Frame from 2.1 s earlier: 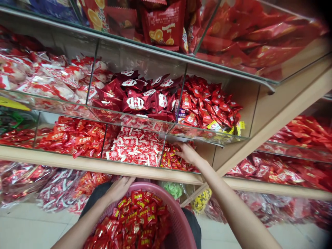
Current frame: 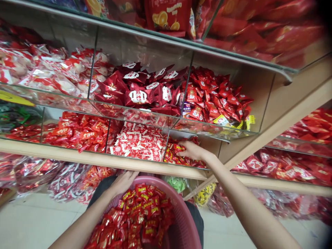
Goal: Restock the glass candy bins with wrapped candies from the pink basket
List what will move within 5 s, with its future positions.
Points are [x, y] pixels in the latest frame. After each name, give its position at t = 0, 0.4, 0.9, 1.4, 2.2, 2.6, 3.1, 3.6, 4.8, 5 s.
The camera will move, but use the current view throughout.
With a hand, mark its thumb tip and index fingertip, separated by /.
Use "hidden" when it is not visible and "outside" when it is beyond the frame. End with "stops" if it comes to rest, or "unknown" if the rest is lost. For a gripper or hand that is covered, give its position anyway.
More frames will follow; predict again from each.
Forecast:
pink plastic basket: [143, 223] [141, 238] [138, 240] [137, 240] [138, 240] [138, 240] [138, 239] [138, 240] [141, 234] [140, 231]
handful of red and yellow wrapped candies: [182, 167] [153, 217] [157, 222] [152, 227] [151, 230] [154, 230] [153, 229] [153, 230] [153, 222] [153, 222]
right hand: [177, 154]/[177, 148] [176, 186]/[176, 182] [154, 227]/[151, 220] [157, 234]/[153, 221] [158, 243]/[150, 231] [161, 237]/[155, 224] [166, 228]/[159, 225] [166, 226]/[159, 227] outside outside

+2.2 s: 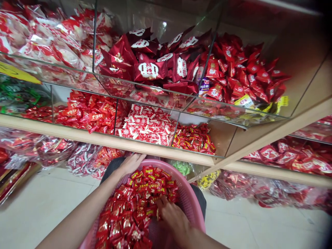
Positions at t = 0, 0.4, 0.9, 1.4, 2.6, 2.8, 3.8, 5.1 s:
pink plastic basket: [145, 211] [146, 211] [146, 210] [145, 210] [148, 206] [147, 204] [151, 189] [151, 185]
left hand: [146, 155]/[145, 160] [146, 155]/[145, 160] [146, 155]/[146, 160] [146, 155]/[146, 159] [146, 155]/[146, 159] [146, 155]/[146, 158] [145, 154]/[146, 153] [145, 155]/[147, 153]
right hand: [164, 214]/[156, 204] [166, 210]/[161, 199] [171, 204]/[165, 200] [171, 202]/[164, 202] [164, 241]/[158, 222] [167, 232]/[166, 226] [187, 129]/[190, 127] [185, 136]/[179, 135]

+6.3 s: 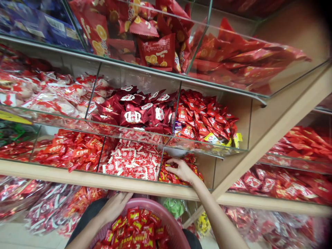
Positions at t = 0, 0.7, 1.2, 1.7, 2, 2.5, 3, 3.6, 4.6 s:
pink plastic basket: [136, 236] [136, 236] [136, 237] [136, 237] [137, 238] [136, 238] [137, 238] [137, 241] outside
handful of red and yellow wrapped candies: hidden hidden hidden hidden [176, 168] [175, 172] [184, 167] [182, 172] [178, 175]
right hand: [166, 168]/[166, 164] [165, 168]/[165, 159] [164, 172]/[162, 165] [165, 170]/[165, 164] [174, 174]/[178, 171] [172, 179]/[174, 173] [181, 174]/[183, 171] [180, 179]/[181, 172] [180, 179]/[176, 173]

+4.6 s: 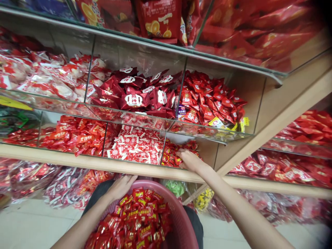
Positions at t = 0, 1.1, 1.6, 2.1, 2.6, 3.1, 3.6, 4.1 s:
pink plastic basket: [140, 225] [136, 245] [134, 244] [134, 245] [134, 245] [134, 245] [137, 239] [141, 230]
handful of red and yellow wrapped candies: [179, 160] [165, 242] outside [163, 245] [164, 241] [164, 240] [165, 236] [165, 236]
right hand: [181, 164]/[177, 158] outside/[165, 243] outside/[162, 248] outside/[166, 243] [168, 237]/[164, 229] outside outside [184, 164]/[184, 168]

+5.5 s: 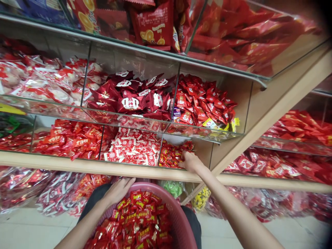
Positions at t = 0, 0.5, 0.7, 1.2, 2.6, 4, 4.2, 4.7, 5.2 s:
pink plastic basket: [139, 227] [140, 225] [139, 223] [141, 222] [141, 221] [140, 221] [140, 221] [141, 220] [140, 223]
handful of red and yellow wrapped candies: hidden hidden [179, 155] [178, 154] [181, 151] [175, 154] [174, 156] [178, 149] [174, 150]
right hand: [181, 165]/[182, 159] [183, 156]/[181, 148] [181, 158]/[178, 152] [181, 159]/[174, 152] [181, 154]/[178, 151] [171, 158]/[176, 158] [172, 160]/[175, 157] [175, 153]/[176, 148] [170, 155]/[173, 149]

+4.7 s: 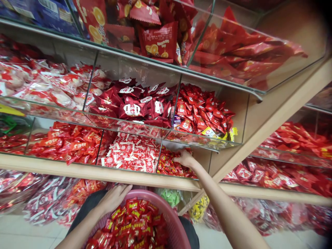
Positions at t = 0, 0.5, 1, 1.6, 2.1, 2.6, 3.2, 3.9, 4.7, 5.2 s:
pink plastic basket: [136, 231] [135, 235] outside outside outside outside outside outside outside outside
handful of red and yellow wrapped candies: [177, 156] [172, 156] [177, 156] [156, 215] [152, 214] [154, 208] [155, 208] [155, 208] [150, 205] [147, 210]
right hand: [174, 159]/[174, 155] [169, 161]/[172, 155] [171, 159]/[175, 154] [157, 225]/[149, 207] [152, 222]/[144, 202] [155, 214]/[150, 197] [156, 211]/[155, 207] [157, 211]/[156, 205] [148, 208]/[144, 196] [137, 235]/[123, 220]

